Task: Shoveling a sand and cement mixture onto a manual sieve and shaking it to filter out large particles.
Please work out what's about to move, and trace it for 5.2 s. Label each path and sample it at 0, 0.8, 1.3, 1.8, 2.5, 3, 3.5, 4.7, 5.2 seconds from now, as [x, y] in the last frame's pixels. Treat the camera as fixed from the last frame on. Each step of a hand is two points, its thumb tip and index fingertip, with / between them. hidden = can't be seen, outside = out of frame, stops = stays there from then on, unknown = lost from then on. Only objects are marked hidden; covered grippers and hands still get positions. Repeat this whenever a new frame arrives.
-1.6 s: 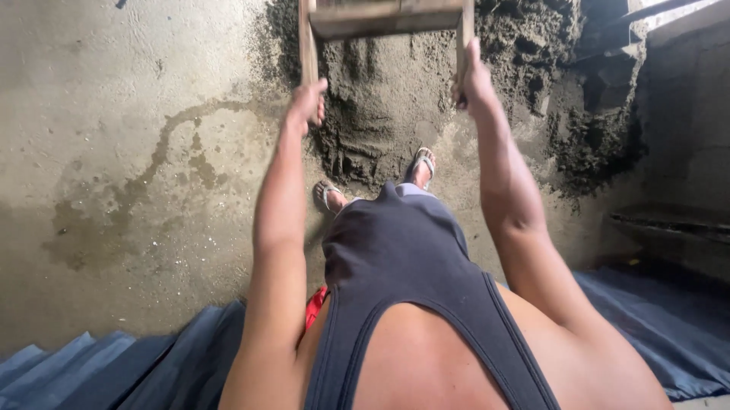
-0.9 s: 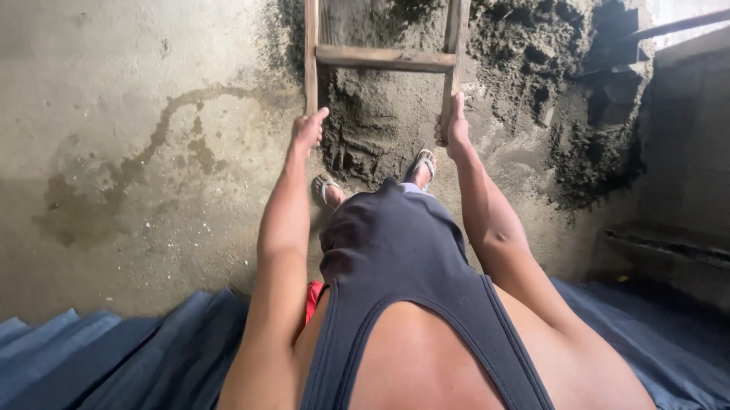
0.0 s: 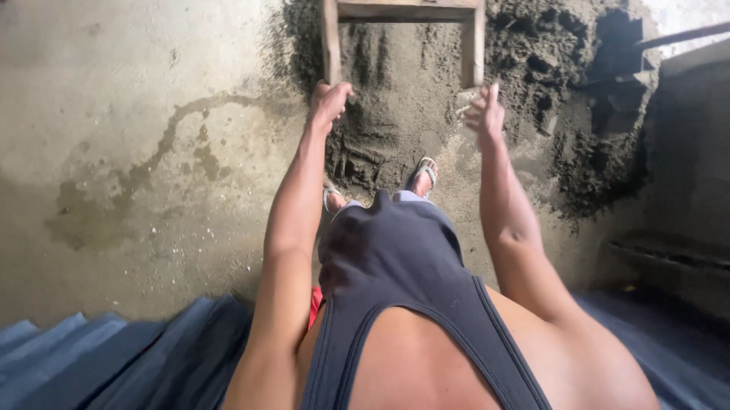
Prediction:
wooden-framed mesh sieve: [404, 9] [453, 48] stops
shovel with wooden shaft and D-grip: [673, 38] hidden hidden hidden hidden hidden hidden outside [661, 72]
left hand: [351, 91]/[346, 91] [385, 117]/[381, 111] [293, 224]/[290, 226] [326, 185]/[325, 182] [345, 190]/[342, 187] [324, 188]/[321, 187] [329, 185]/[327, 183] [436, 185]/[424, 186] [430, 174]/[420, 173]
right hand: [497, 84]/[480, 93] [469, 218]/[462, 224] [466, 189]/[460, 195] [456, 210]/[451, 216] [467, 231]/[460, 237] [460, 200]/[456, 206] [519, 210]/[510, 217] outside [602, 143]/[610, 151]

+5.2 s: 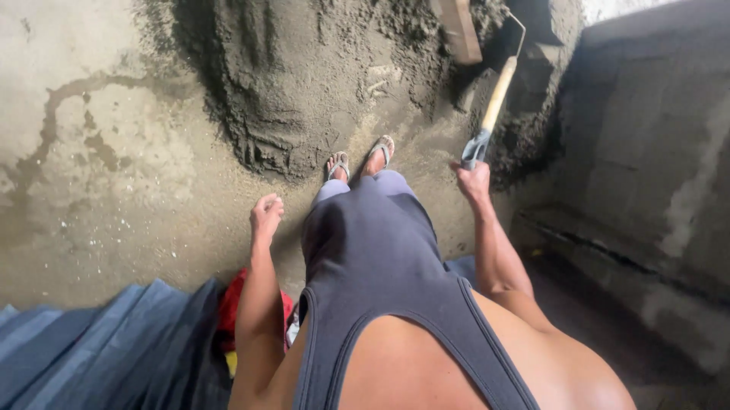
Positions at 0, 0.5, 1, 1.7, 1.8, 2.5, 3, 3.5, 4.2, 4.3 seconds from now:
shovel with wooden shaft and D-grip: [497, 97] [504, 150] [519, 197] [522, 228] [518, 222] [468, 161] [464, 150] [512, 143] [456, 175] [455, 189]
left hand: [280, 200]/[276, 196] [277, 216]/[274, 211] [306, 199]/[304, 189] [510, 212]/[491, 224] [509, 197]/[494, 208] [465, 168]/[448, 166] [460, 175]/[446, 170] [517, 166]/[505, 153] [455, 205]/[442, 195] [455, 215]/[442, 204]
right hand: [452, 163]/[459, 172] [491, 180]/[490, 187] [508, 232]/[509, 234] [517, 332]/[512, 349] [519, 332]/[512, 348] [486, 257]/[485, 263] [476, 270]/[472, 275] [481, 265]/[478, 274] [454, 301]/[447, 313] [453, 307]/[445, 323]

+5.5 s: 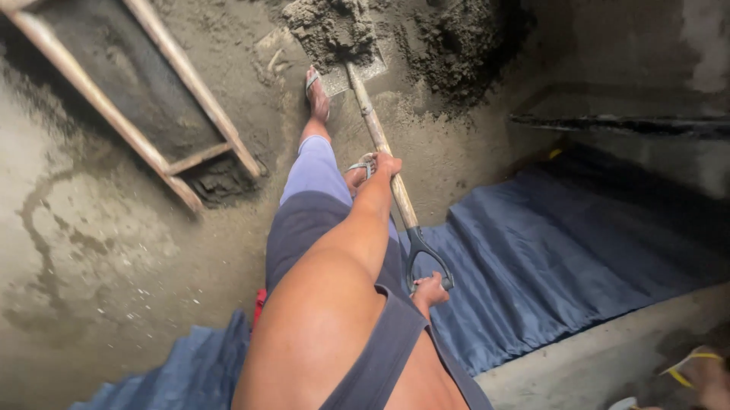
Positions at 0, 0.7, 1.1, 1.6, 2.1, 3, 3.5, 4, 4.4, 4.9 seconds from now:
shovel with wooden shaft and D-grip: [376, 131] [284, 131] [180, 140] [192, 170] [291, 130] outside outside stops
left hand: [386, 147]/[368, 143] [253, 121]/[252, 118] [161, 121]/[164, 125] [169, 160]/[169, 165] [244, 163]/[243, 151] [300, 182]/[297, 180] [312, 235]/[306, 240] [230, 256]/[220, 252] [186, 301]/[202, 300] [208, 339]/[194, 320]
right hand: [439, 254]/[434, 264] [360, 226]/[364, 233] outside/[0, 312] [60, 335]/[71, 320] [306, 315]/[307, 314] outside outside [389, 152]/[416, 141] [381, 143]/[390, 146] [220, 263]/[205, 276]

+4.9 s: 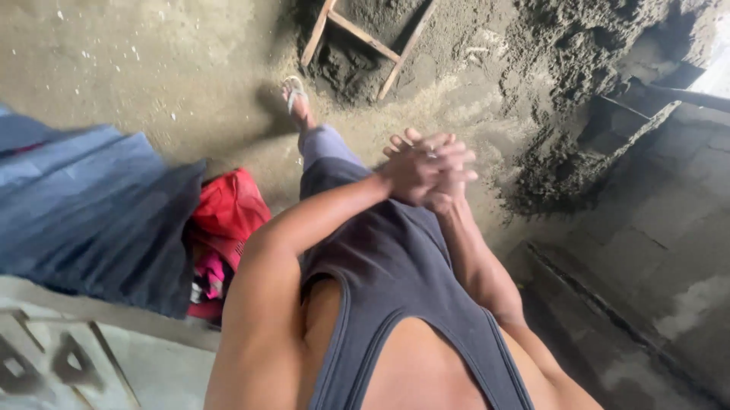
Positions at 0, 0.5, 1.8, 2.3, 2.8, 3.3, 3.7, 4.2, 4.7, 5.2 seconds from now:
wooden-framed mesh sieve: [379, 16] [379, 16] outside outside outside outside outside outside outside outside
left hand: [455, 199]/[477, 176] [274, 71]/[265, 63] [316, 70]/[304, 85] [319, 25]/[318, 39] [259, 45]/[261, 54] [252, 10]/[249, 18] [253, 6]/[252, 16] [279, 34]/[275, 40] [278, 35]/[277, 44] outside/[254, 8]
right hand: [475, 150]/[429, 141] [399, 108]/[392, 121] [412, 114]/[408, 124] [461, 72]/[461, 77] [396, 139]/[395, 135] [394, 102]/[393, 100] [393, 98]/[395, 100] [415, 105]/[415, 106] [418, 95]/[421, 95] [400, 93]/[399, 98]

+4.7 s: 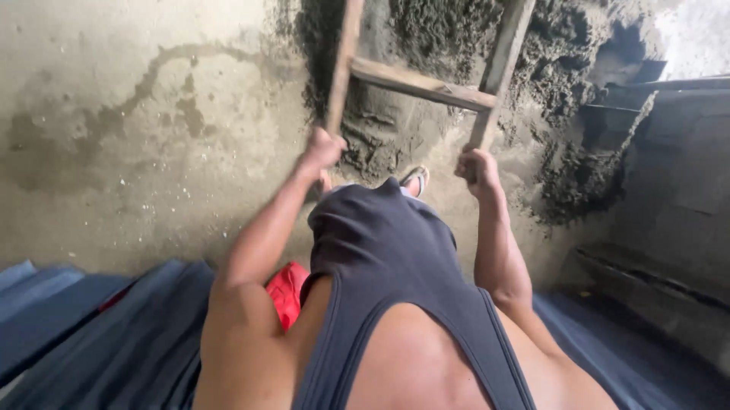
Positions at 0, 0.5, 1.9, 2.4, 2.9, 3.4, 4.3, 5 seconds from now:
wooden-framed mesh sieve: [433, 41] [429, 28] [428, 11] [435, 14] [450, 35] [423, 2] outside outside
left hand: [342, 142]/[341, 149] [326, 123]/[322, 129] [324, 116]/[323, 126] [337, 123]/[329, 122] [356, 136]/[355, 147] [329, 122]/[326, 121] [325, 124]/[319, 132] [335, 125]/[333, 127]
right hand: [461, 153]/[464, 152] [445, 156]/[446, 160] [450, 143]/[449, 146] [454, 142]/[456, 146] [482, 147]/[483, 147] [442, 155]/[440, 155] [447, 152]/[449, 154] [455, 151]/[457, 152]

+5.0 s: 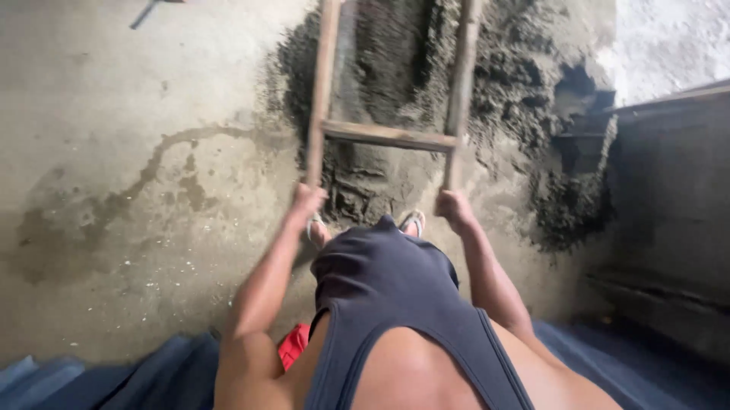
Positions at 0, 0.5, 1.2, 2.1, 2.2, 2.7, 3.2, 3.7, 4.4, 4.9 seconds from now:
wooden-framed mesh sieve: [397, 66] [400, 67] [412, 65] [386, 64] [386, 60] [409, 83] [389, 79] [390, 120] [387, 128] [393, 113]
left hand: [323, 189]/[322, 191] [336, 196]/[336, 202] [361, 202]/[355, 211] [321, 185]/[315, 186] [323, 184]/[321, 186] [349, 187]/[352, 196] [326, 135]/[322, 147] [336, 202]/[333, 217] [341, 195]/[341, 208] [339, 139]/[340, 144]
right hand: [438, 197]/[439, 198] [448, 193]/[450, 198] [460, 185]/[461, 185] [421, 185]/[425, 189] [425, 181]/[428, 184] [447, 187]/[447, 193] [434, 143]/[437, 143] [426, 208]/[426, 214] [426, 202]/[424, 209] [444, 142]/[447, 143]

